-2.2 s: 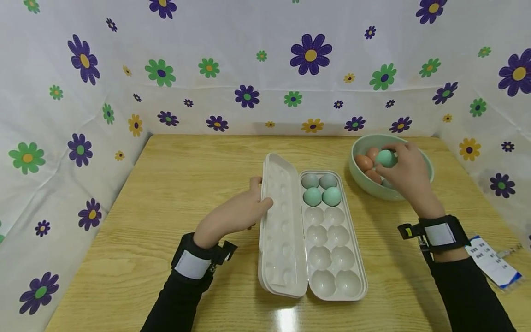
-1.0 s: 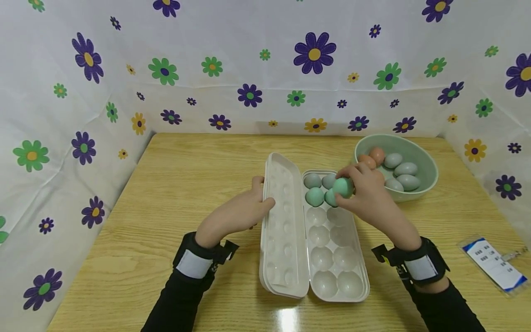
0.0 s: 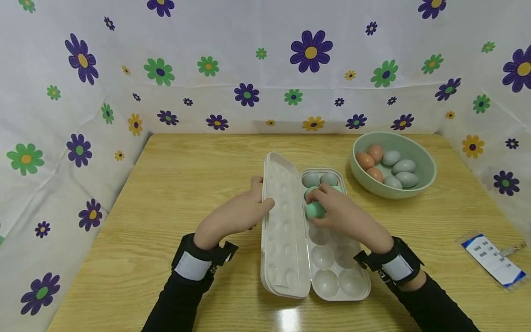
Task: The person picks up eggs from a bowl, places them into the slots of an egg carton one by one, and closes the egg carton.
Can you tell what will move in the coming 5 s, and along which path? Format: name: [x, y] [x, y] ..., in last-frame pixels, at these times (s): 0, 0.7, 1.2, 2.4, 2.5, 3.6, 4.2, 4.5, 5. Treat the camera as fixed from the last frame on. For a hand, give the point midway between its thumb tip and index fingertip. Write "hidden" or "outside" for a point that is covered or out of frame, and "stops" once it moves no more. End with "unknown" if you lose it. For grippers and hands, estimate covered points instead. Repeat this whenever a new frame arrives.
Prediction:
brown egg: [374, 174] [374, 174] [374, 174] [374, 174] [374, 174] [375, 172] [382, 165] stops
right hand: [299, 208] [302, 209] [313, 193] [357, 166] [357, 167] [359, 165] [360, 163] stops

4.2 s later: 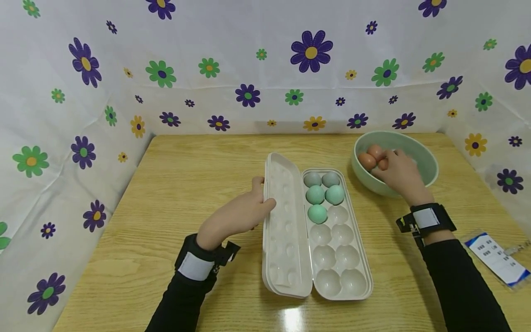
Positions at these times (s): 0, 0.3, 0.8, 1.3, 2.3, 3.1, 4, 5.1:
brown egg: [383, 164] [385, 162] [384, 161] [386, 161] [348, 199] [337, 212] stops
right hand: [362, 163] [363, 162] [363, 160] [365, 161] [331, 197] [323, 207] [321, 207] [323, 194]

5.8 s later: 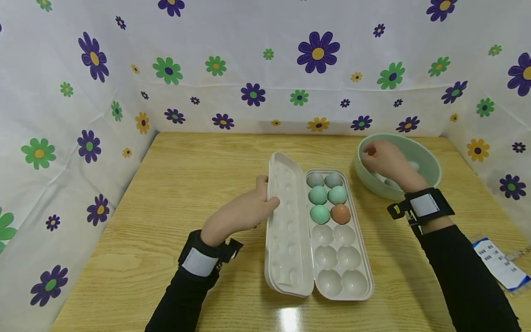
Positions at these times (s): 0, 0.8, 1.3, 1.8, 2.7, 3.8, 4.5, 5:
brown egg: [370, 163] [370, 163] [374, 153] [375, 153] [376, 164] [347, 204] [323, 231] [323, 233]
right hand: [349, 157] [356, 159] [358, 155] [360, 155] [358, 164] [329, 203] [308, 225] [309, 227]

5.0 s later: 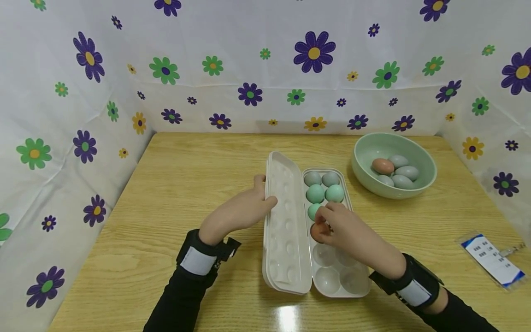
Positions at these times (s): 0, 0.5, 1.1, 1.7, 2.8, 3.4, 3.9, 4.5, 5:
brown egg: [382, 166] [382, 166] [382, 166] [382, 166] hidden [373, 167] [376, 167] [377, 161] [370, 176]
right hand: [307, 226] [306, 226] [307, 222] [332, 174] [362, 161] [359, 163] [364, 163] [361, 160] [353, 176]

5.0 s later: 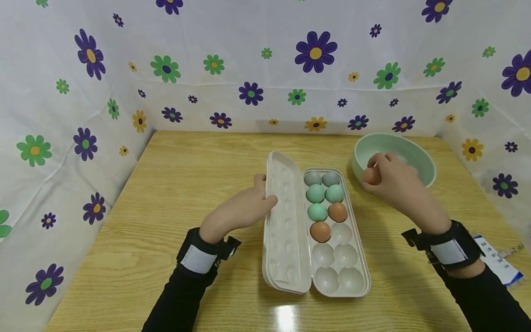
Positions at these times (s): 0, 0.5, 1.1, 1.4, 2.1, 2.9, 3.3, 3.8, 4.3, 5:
brown egg: [371, 176] [362, 199] [340, 230] stops
gray egg: [402, 182] [402, 182] [402, 182] [402, 182] [402, 182] [402, 182] [402, 182] [396, 180] [394, 178] [391, 172]
right hand: [353, 175] [344, 197] [324, 226] [325, 227] [325, 225] [354, 179] [378, 170] [377, 176] [376, 175] [370, 174]

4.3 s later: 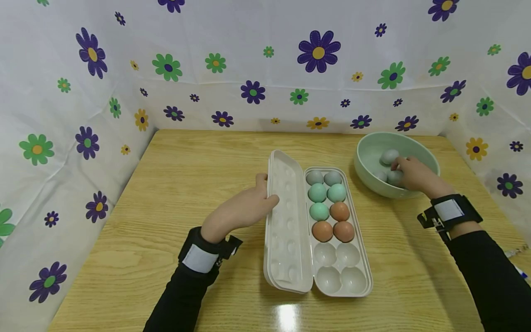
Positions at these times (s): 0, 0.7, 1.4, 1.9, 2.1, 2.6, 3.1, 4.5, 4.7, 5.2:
gray egg: [397, 178] [394, 172] [385, 175] [363, 202] [351, 216] [331, 243] [324, 254] stops
right hand: [379, 175] [373, 173] [365, 178] [345, 202] [335, 214] [319, 240] [311, 253] [333, 204] [346, 189] [371, 172]

